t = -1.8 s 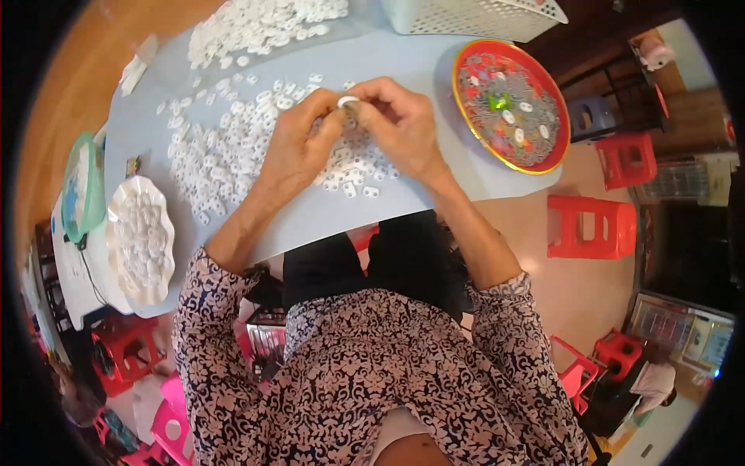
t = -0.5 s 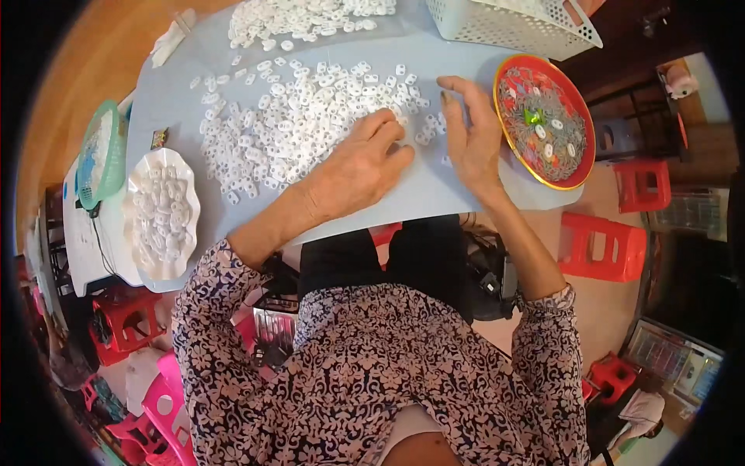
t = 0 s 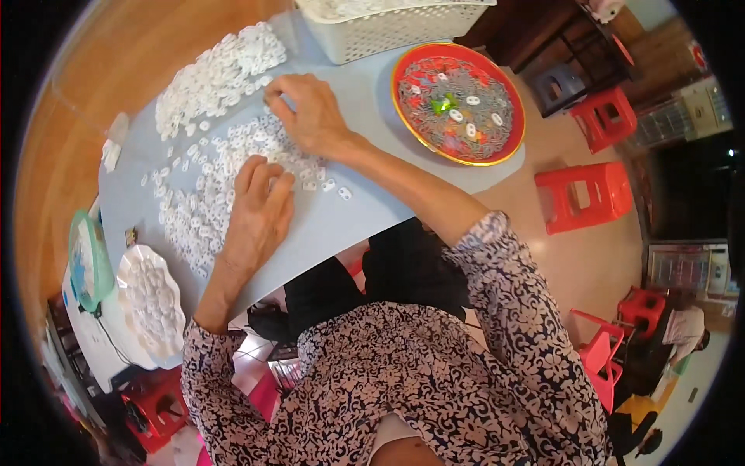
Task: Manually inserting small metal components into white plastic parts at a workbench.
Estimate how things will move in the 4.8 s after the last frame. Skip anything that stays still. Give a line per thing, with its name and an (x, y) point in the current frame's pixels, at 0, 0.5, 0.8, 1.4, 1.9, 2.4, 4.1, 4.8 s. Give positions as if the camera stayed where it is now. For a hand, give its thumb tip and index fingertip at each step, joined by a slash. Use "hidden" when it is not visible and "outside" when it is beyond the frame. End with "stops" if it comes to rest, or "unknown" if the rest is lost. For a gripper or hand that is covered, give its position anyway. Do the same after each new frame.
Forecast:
left hand: (286, 195)/(294, 177) (331, 195)/(336, 180) (349, 188)/(354, 174) (336, 174)/(341, 164) unknown
right hand: (280, 100)/(278, 95) (366, 74)/(363, 69) (424, 90)/(423, 81) (464, 67)/(461, 64) (448, 77)/(445, 69) (457, 68)/(452, 64) (446, 74)/(452, 75) (375, 102)/(377, 98)

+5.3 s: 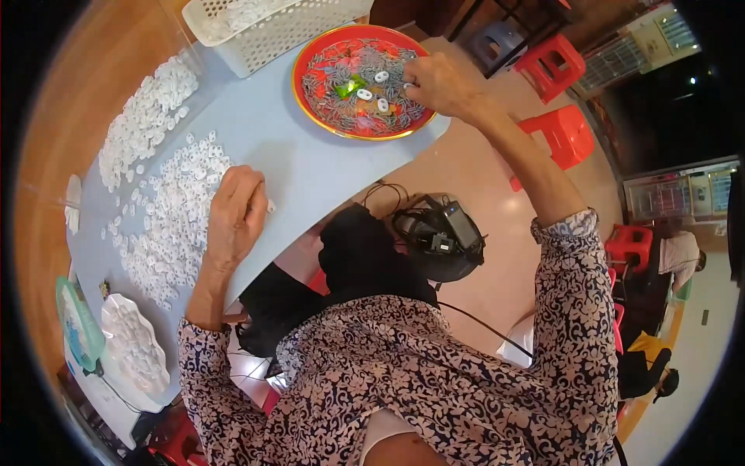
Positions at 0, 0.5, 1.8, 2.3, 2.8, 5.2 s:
white oval plastic part: (409, 86) (377, 68) (402, 66) hidden hidden hidden
white oval plastic part: (381, 77) (381, 77) (383, 75) (383, 62) (382, 59) hidden
white oval plastic part: (364, 94) (364, 94) (364, 94) (364, 94) (364, 94) (392, 77)
right hand: (411, 88)/(412, 79) (382, 70)/(374, 57) (387, 74)/(383, 65) (386, 56)/(386, 65) (381, 47)/(378, 60) (379, 89)/(377, 85)

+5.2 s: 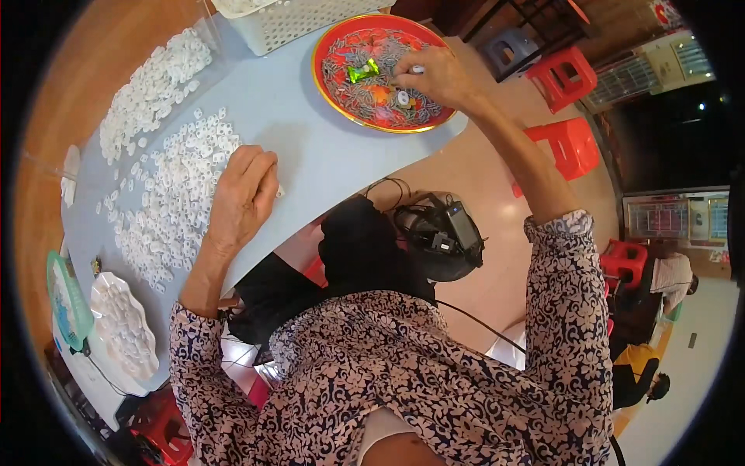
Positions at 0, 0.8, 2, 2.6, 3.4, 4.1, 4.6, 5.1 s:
white oval plastic part: (403, 98) (403, 98) (312, 121) hidden hidden hidden hidden hidden
white oval plastic part: hidden hidden hidden hidden hidden (378, 62) (262, 138) (255, 145)
left hand: (270, 172)/(273, 160) (269, 170)/(272, 160) (263, 174)/(267, 164) (223, 201)/(225, 190) (248, 212)/(252, 203) (255, 209)/(254, 201) (258, 154)/(260, 152) (250, 156)/(258, 166)
right hand: (400, 80)/(399, 76) (423, 47)/(426, 68) (300, 117)/(313, 104) (255, 122)/(264, 108) (444, 67)/(443, 63) (388, 64)/(394, 68) (275, 138)/(280, 140) (263, 131)/(263, 142)

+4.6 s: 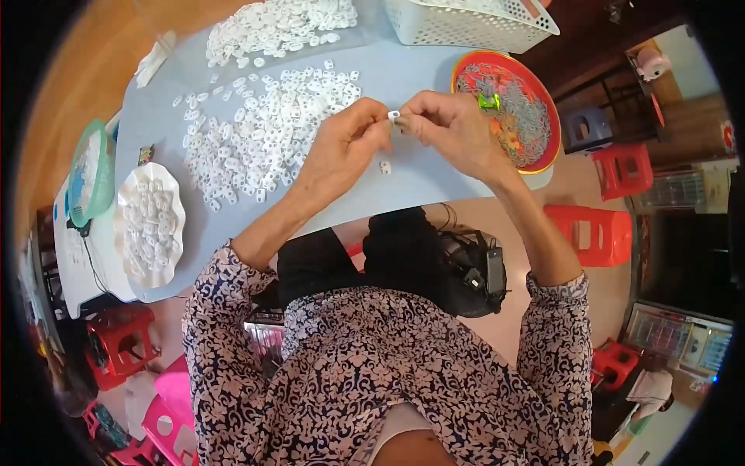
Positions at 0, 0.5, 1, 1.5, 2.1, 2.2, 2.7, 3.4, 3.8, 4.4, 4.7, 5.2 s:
white oval plastic part: (393, 115) (381, 119) (378, 123) (374, 125) (373, 123) (372, 124) (355, 130) hidden hidden hidden hidden hidden
shiny green wrapped candy: (489, 103) (489, 103) (489, 103) (489, 103) (489, 103) (489, 103) (489, 103) (501, 114) (508, 120) (509, 132) stops
left hand: (387, 127)/(385, 126) (374, 125)/(374, 138) (372, 132)/(372, 139) (377, 135)/(374, 136) (373, 129)/(376, 132) (372, 129)/(375, 132) (353, 132)/(359, 130) (395, 167)/(401, 156) (334, 140)/(337, 132) (353, 151)/(361, 140) stops
right hand: (406, 121)/(405, 125) (396, 110)/(388, 119) (385, 122)/(383, 122) (385, 124)/(386, 129) (389, 108)/(384, 121) (387, 109)/(383, 121) (484, 80)/(480, 79) (474, 95)/(480, 89) (502, 100)/(509, 94) (481, 114)/(476, 94) (481, 105)/(480, 92) (483, 113)/(479, 95)

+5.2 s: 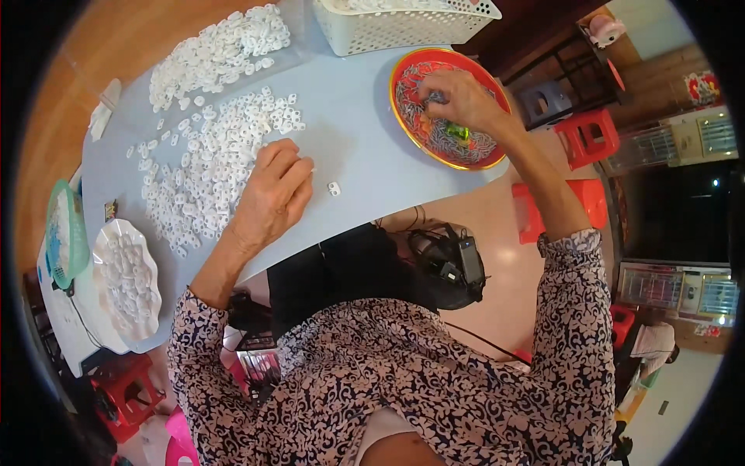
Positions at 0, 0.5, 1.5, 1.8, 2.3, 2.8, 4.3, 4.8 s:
white oval plastic part: hidden hidden (270, 140) (253, 155) (231, 151) (237, 152) (255, 149) (257, 150)
bunch of small grey metal components: (435, 98) (417, 91) (321, 118) (309, 123) (276, 148) (269, 152) hidden hidden
left hand: (302, 179)/(309, 168) (313, 182)/(313, 175) (272, 153)/(273, 145) (250, 162)/(261, 159) (228, 158)/(239, 155) (235, 158)/(243, 154) (256, 159)/(255, 159) (257, 160)/(256, 162)
right hand: (428, 112)/(422, 94) (417, 92)/(416, 82) (329, 109)/(324, 104) (306, 118)/(303, 114) (284, 148)/(279, 143) (281, 147)/(282, 142) (259, 141)/(251, 120) (261, 141)/(253, 121)

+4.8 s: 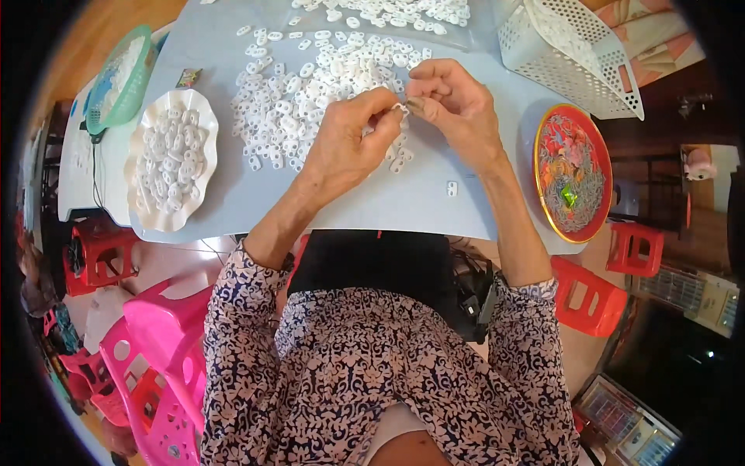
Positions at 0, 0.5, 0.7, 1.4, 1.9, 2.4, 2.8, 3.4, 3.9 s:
left hand: (397, 117)/(391, 118) (398, 118)/(394, 123) (396, 119)/(392, 125) (397, 117)/(392, 120) (395, 114)/(394, 121) (395, 110)/(400, 118) (393, 112)/(398, 118) (385, 125)/(389, 114) (381, 145)/(391, 130)
right hand: (411, 102)/(411, 77) (410, 106)/(408, 95) (409, 105)/(408, 104) (410, 100)/(409, 102) (416, 93)/(416, 103) (411, 94)/(409, 94) (408, 96)/(406, 100) (428, 77)/(422, 75) (414, 85)/(410, 82)

